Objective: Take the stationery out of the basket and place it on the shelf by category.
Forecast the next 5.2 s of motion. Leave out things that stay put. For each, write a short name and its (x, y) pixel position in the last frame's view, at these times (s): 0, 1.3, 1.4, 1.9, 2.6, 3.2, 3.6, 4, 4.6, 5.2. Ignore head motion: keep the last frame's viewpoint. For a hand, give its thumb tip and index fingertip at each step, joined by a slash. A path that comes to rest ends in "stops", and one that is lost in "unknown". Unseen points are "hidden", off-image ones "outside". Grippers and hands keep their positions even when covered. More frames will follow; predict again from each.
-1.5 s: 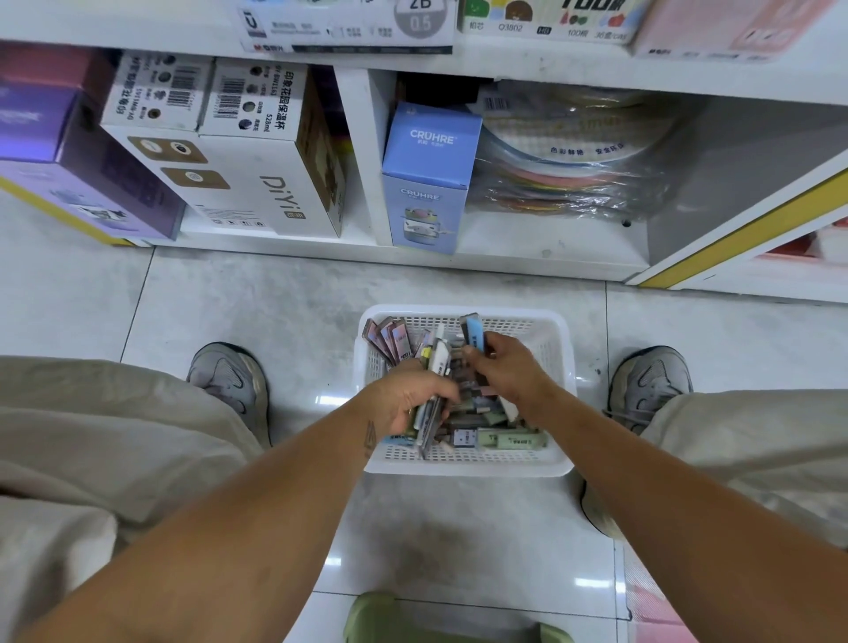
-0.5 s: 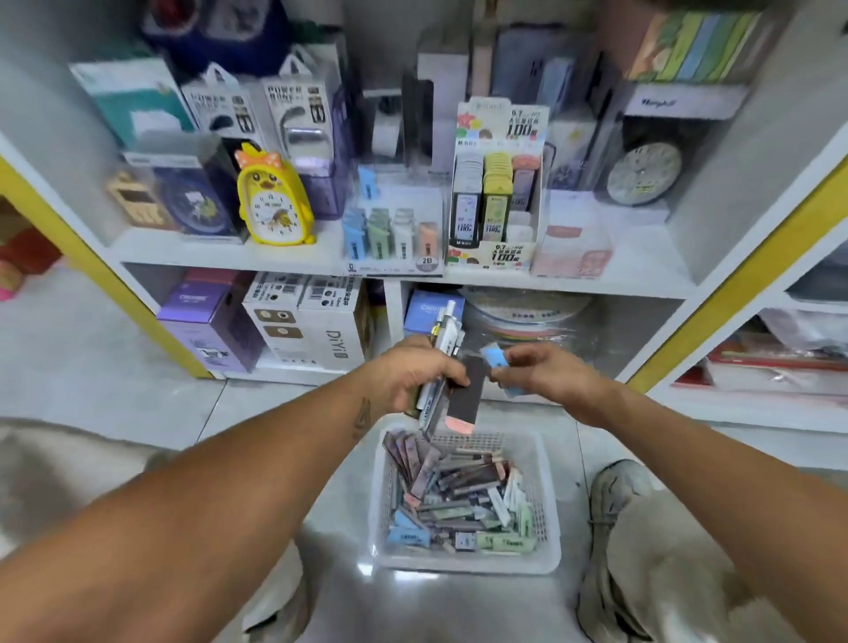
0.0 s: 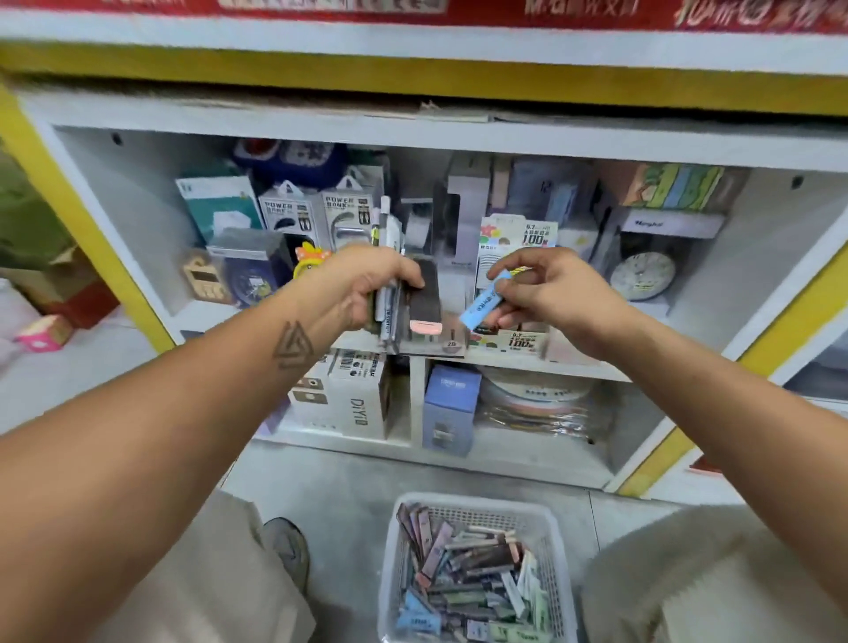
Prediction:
bundle of white pens and lead cases: (388, 278) (329, 265) (333, 262) (384, 270) (466, 268) (462, 259) (467, 259) (460, 261) (444, 260) (454, 259)
dark lead case with pink cap: (424, 300) (365, 267) (370, 266) (463, 238) (543, 272) hidden hidden hidden hidden hidden
dark lead case with white cap: hidden hidden hidden hidden (488, 282) (491, 268) (526, 255) (516, 270) (509, 290) (489, 295)
left hand: (417, 289)/(416, 285) (353, 261)/(353, 260) (359, 258)/(364, 257) (403, 256)/(400, 251) (500, 259)/(498, 261) (501, 240)/(503, 248) (497, 240)/(497, 242) (489, 251)/(487, 249) (472, 253)/(467, 251) (481, 248)/(477, 248)
right hand: (498, 286)/(490, 283) (391, 274)/(366, 245) (381, 287)/(362, 252) (474, 215)/(471, 207) (548, 250)/(557, 246) (487, 269)/(496, 255) (522, 257)/(529, 211) (522, 254)/(519, 241) (506, 269)/(494, 254) (491, 282)/(490, 278)

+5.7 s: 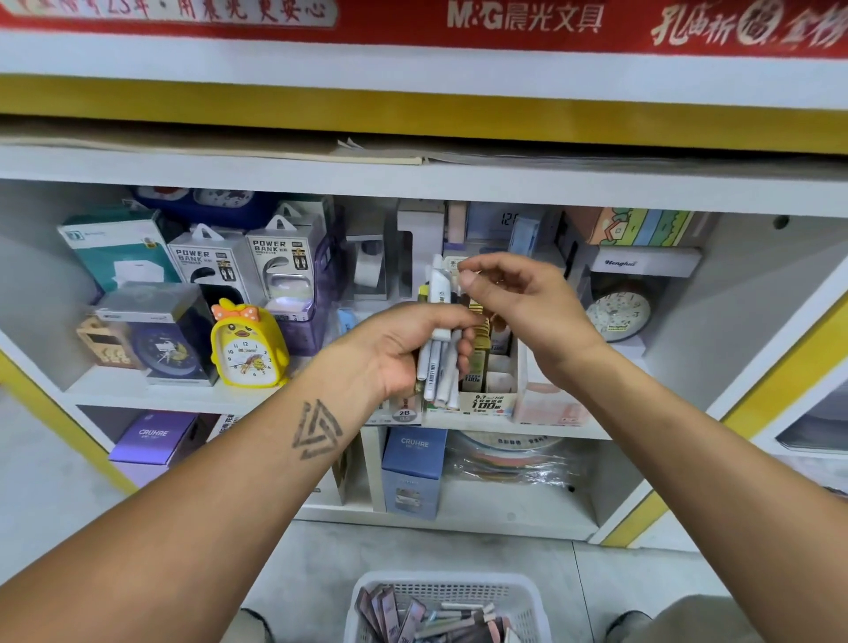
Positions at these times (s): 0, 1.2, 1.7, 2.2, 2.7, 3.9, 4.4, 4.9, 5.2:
bundle of white pens and lead cases: (439, 338) (332, 327) (301, 339) (322, 339) (418, 347) (457, 335) (458, 338) (478, 365) (498, 377)
small white lead case: (441, 292) (408, 315) (380, 362) hidden hidden hidden hidden hidden hidden
slim white pen: hidden hidden hidden (323, 354) (480, 338) (541, 299) (532, 307) (539, 323) (539, 323)
slim white pen: hidden hidden hidden hidden hidden hidden hidden (497, 380) (513, 386)
left hand: (485, 328)/(477, 328) (363, 310)/(363, 315) (329, 314)/(326, 317) (350, 315)/(358, 322) (447, 332)/(459, 336) (488, 325)/(494, 327) (489, 330)/(496, 333) (509, 357)/(517, 360) (538, 377)/(546, 374)
right hand: (461, 277)/(460, 271) (420, 303)/(418, 298) (389, 343)/(389, 343) (371, 312)/(360, 310) (491, 278)/(487, 286) (550, 293)/(548, 280) (544, 314)/(531, 297) (528, 399)/(545, 417) (537, 315)/(531, 324)

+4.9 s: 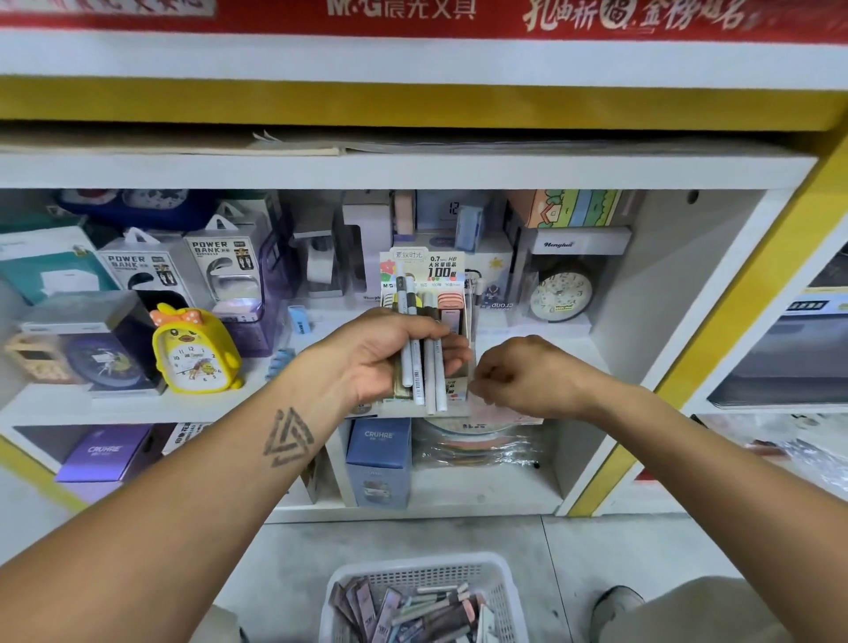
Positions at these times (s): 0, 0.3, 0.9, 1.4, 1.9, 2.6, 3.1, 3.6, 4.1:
bundle of white pens and lead cases: (421, 351) (438, 361) (421, 343) (420, 342) (420, 340) stops
slim white pen: (440, 365) (454, 368) (498, 299) (484, 310) hidden hidden hidden hidden hidden
slim white pen: hidden hidden hidden (439, 353) (446, 347) (486, 311) (470, 300) hidden hidden
slim pale pink pen: hidden hidden hidden hidden hidden (435, 351) (442, 353) (511, 304) (501, 309)
left hand: (451, 341)/(459, 344) (474, 357)/(483, 354) (448, 332)/(457, 335) (451, 330)/(460, 332) (461, 326)/(471, 322) (442, 332)/(454, 328) (458, 334)/(471, 330) (454, 329)/(464, 322) (453, 330)/(458, 322)
right hand: (473, 380)/(491, 396) (474, 298)/(471, 307) (512, 269)/(507, 260) (491, 285)/(491, 277) (464, 277)/(462, 292) (497, 284)/(502, 277) (472, 283)/(466, 280) (532, 254)/(531, 247) (516, 282)/(515, 279)

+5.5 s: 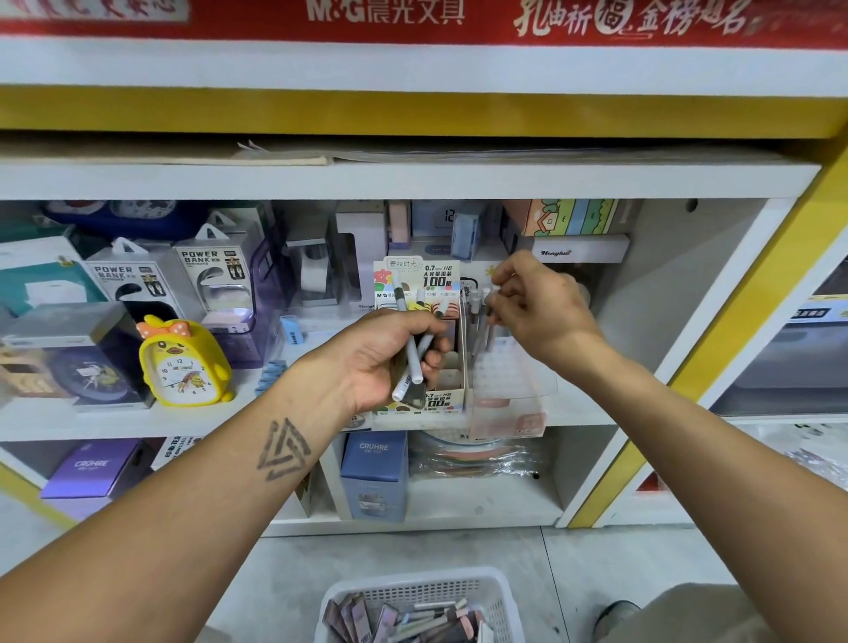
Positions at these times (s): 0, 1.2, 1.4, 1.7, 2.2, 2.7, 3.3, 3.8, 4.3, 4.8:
slim white pen: (412, 367) (472, 324) (510, 312) (500, 313) (495, 318) (487, 322) hidden hidden hidden hidden
slim white pen: (408, 338) (409, 345) (409, 347) (406, 348) (409, 349) (413, 351) (430, 363) (498, 318) (486, 328) (505, 321)
lead case with yellow cap: hidden (425, 362) (420, 365) (418, 367) (419, 366) (423, 369) (431, 382) (415, 369) (427, 368) (427, 364)
left hand: (448, 336)/(446, 333) (456, 324)/(468, 335) (453, 332)/(456, 336) (449, 333)/(451, 339) (449, 337)/(455, 340) (453, 341)/(457, 341) (482, 358)/(465, 356) (449, 346)/(447, 345) (461, 339)/(474, 350) (460, 332)/(476, 339)
right hand: (495, 294)/(498, 286) (507, 273)/(499, 271) (539, 262)/(531, 257) (515, 284)/(514, 277) (510, 287)/(509, 283) (490, 301)/(489, 299) (456, 281)/(456, 294) (506, 285)/(513, 279) (490, 300)/(491, 310) (533, 258)/(523, 259)

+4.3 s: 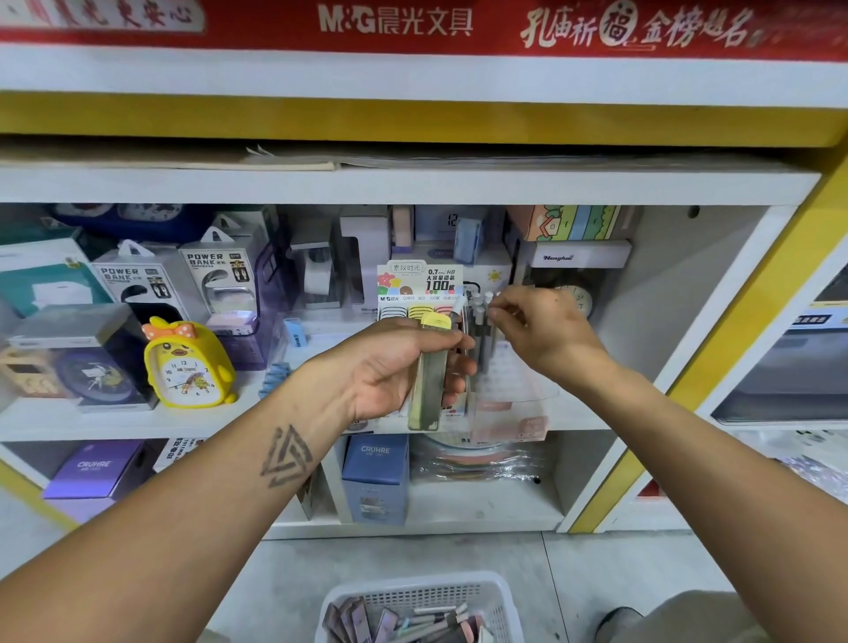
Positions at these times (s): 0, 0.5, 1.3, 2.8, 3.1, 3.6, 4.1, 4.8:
slim white pen: (489, 331) (508, 325) (489, 338) hidden hidden hidden hidden hidden
lead case with yellow cap: (429, 371) (429, 368) (439, 345) (432, 318) (432, 318) hidden hidden hidden
bundle of pink lead cases and pens: hidden hidden hidden hidden hidden hidden (419, 636) (450, 637)
left hand: (464, 343)/(477, 353) (464, 336)/(479, 342) (449, 333)/(464, 325) (367, 434)/(383, 425) outside outside outside/(396, 628) outside/(434, 634)
right hand: (493, 304)/(494, 314) (536, 263)/(526, 263) (487, 301)/(491, 315) (404, 423)/(393, 426) outside/(454, 642) outside outside/(465, 639) outside

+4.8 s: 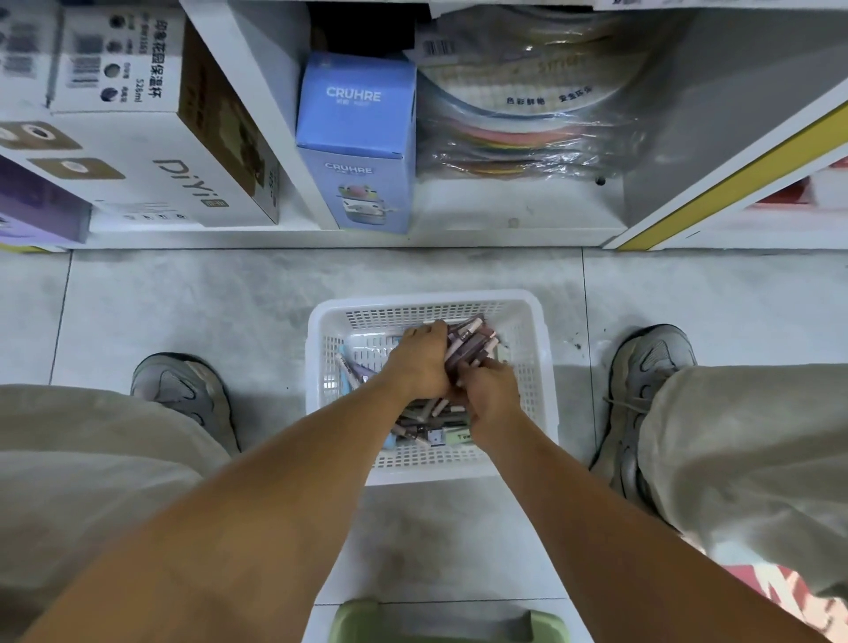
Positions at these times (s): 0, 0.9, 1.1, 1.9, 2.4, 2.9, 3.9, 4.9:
bundle of pink lead cases and pens: (464, 347) (431, 340) (435, 331) hidden hidden hidden hidden hidden
slim pale pink pen: hidden (477, 368) (486, 361) hidden hidden hidden outside hidden
left hand: (463, 396)/(445, 344) (439, 382)/(443, 350) (444, 379)/(454, 354) unknown
right hand: (457, 378)/(449, 361) (477, 363)/(476, 364) (492, 354)/(496, 321) unknown

